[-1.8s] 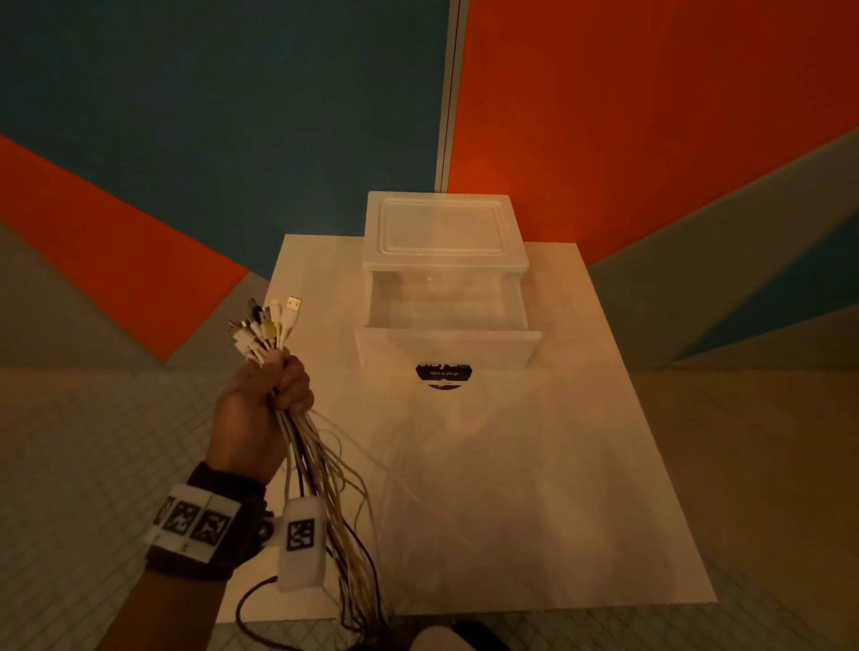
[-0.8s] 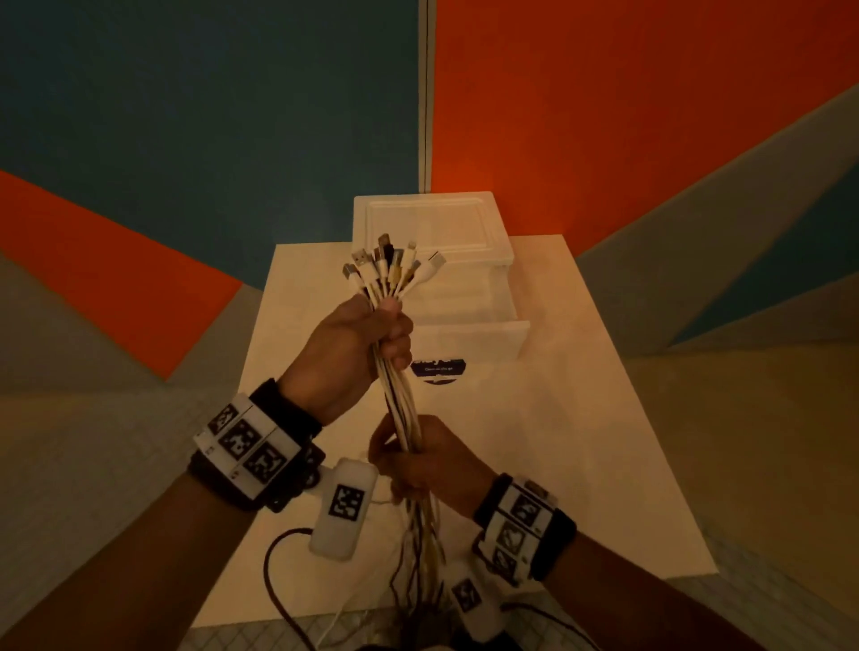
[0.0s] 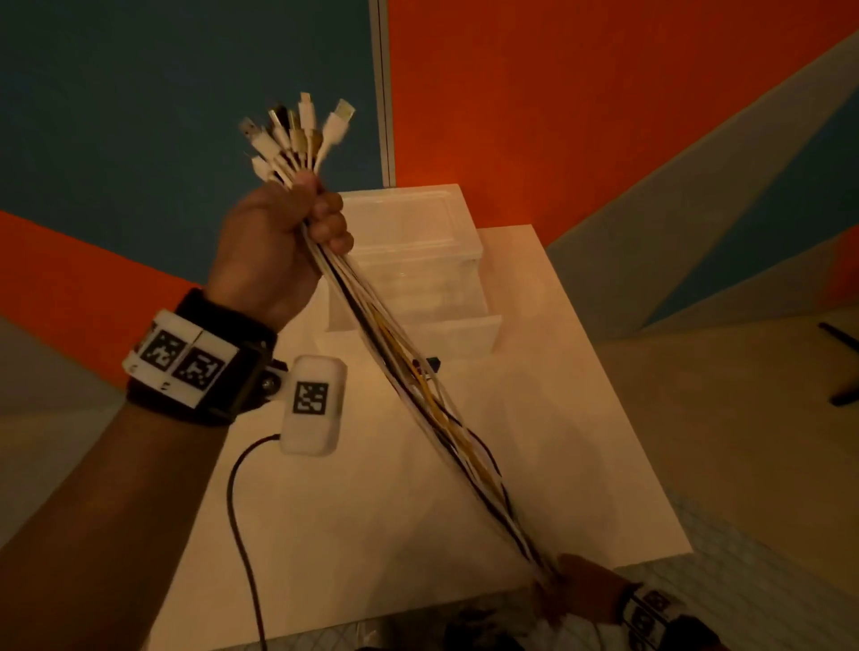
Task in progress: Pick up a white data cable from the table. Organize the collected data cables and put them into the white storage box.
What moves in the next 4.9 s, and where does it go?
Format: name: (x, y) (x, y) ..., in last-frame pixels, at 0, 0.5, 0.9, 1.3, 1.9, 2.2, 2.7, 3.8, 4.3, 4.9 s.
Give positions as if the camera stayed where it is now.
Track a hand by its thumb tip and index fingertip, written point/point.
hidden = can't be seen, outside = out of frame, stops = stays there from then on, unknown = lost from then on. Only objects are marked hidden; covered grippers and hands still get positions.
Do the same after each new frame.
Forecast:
bundle of white, black and yellow data cables: (396, 356) (430, 402) (404, 390) (387, 397) (411, 391) (411, 357) (402, 341) (387, 440) (396, 439) (372, 374)
left hand: (314, 190)/(313, 193) (409, 290)/(403, 293) (366, 341)/(364, 344) (351, 358)/(359, 359) (403, 430)/(418, 395) (391, 406)/(371, 430) (300, 257)/(306, 286) (406, 421)/(403, 419) (407, 461)/(400, 462) (353, 328)/(337, 346)

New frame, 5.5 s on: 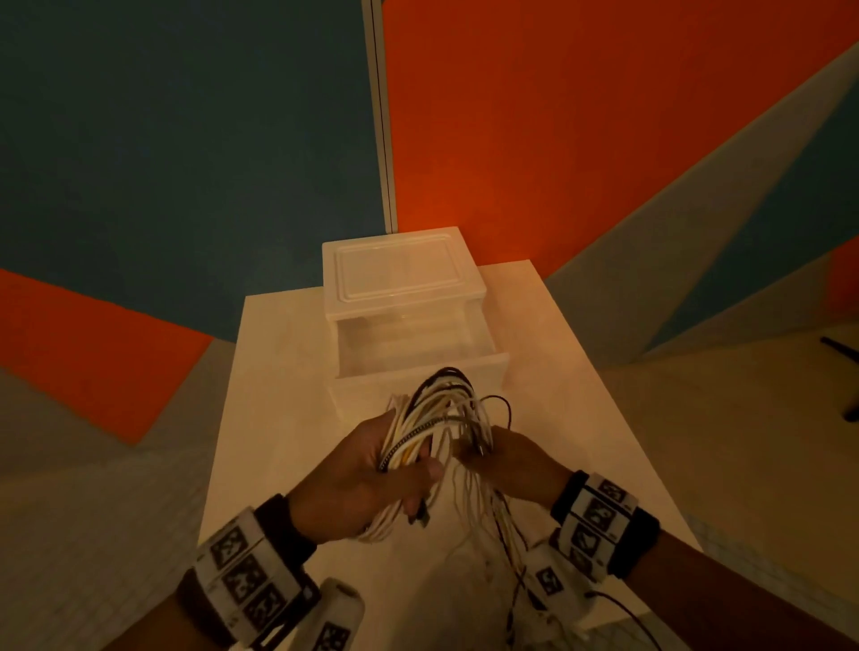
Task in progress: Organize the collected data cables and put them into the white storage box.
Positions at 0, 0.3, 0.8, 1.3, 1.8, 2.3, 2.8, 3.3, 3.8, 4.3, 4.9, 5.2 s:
bundle of white, black and yellow data cables: (432, 443) (431, 447) (423, 457) (401, 434) (392, 406) (387, 444) (404, 508) (399, 499) (392, 492) (409, 475) (427, 362) (435, 377)
left hand: (438, 460)/(425, 465) (425, 455)/(430, 452) (426, 455)/(415, 461) (395, 411)/(376, 431) (427, 386)/(413, 369) (449, 445)/(408, 419) (436, 543)/(449, 489) (397, 513)/(418, 461) (372, 488)/(382, 486) (396, 495)/(425, 459) (466, 553)/(474, 528) (387, 430)/(414, 430)
right hand: (446, 442)/(463, 463) (454, 465)/(460, 477) (440, 484)/(431, 411) (413, 524)/(407, 496) (409, 507)/(407, 475) (427, 538)/(418, 517) (422, 524)/(429, 466) (433, 457)/(419, 423) (439, 471)/(402, 410) (415, 453)/(401, 425) (448, 357)/(445, 342) (453, 375)/(451, 359)

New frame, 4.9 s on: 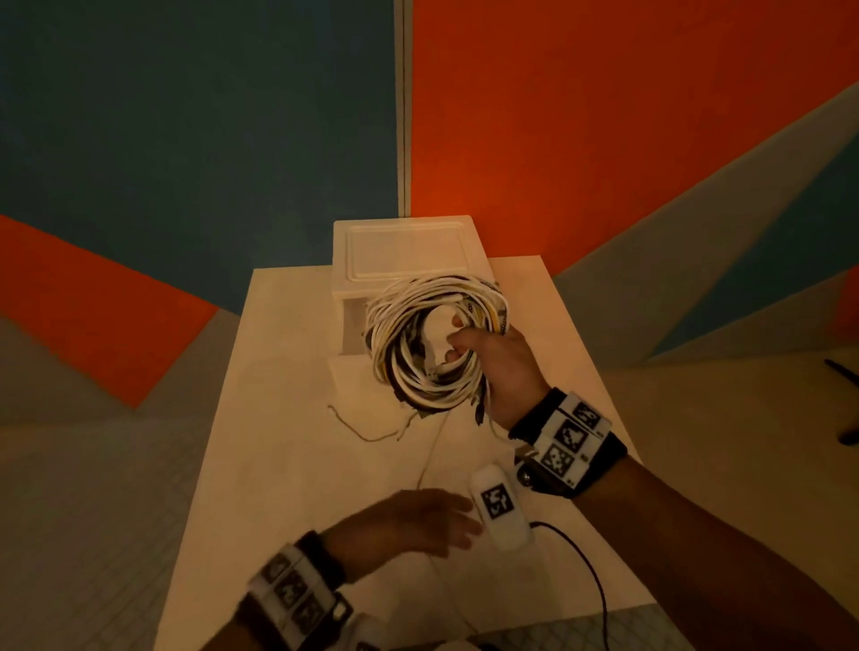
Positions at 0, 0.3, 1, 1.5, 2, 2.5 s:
bundle of white, black and yellow data cables: (432, 342) (438, 359) (433, 445) (413, 468) (413, 482) (418, 414)
left hand: (456, 531)/(465, 509) (389, 405)/(414, 409) (431, 453)/(431, 441) (402, 449)/(398, 453) (408, 464)/(391, 454) (397, 417)/(394, 416)
right hand: (453, 339)/(452, 324) (457, 359)/(456, 343) (442, 431)/(425, 408) (422, 462)/(446, 367) (424, 450)/(403, 398) (440, 407)/(433, 382)

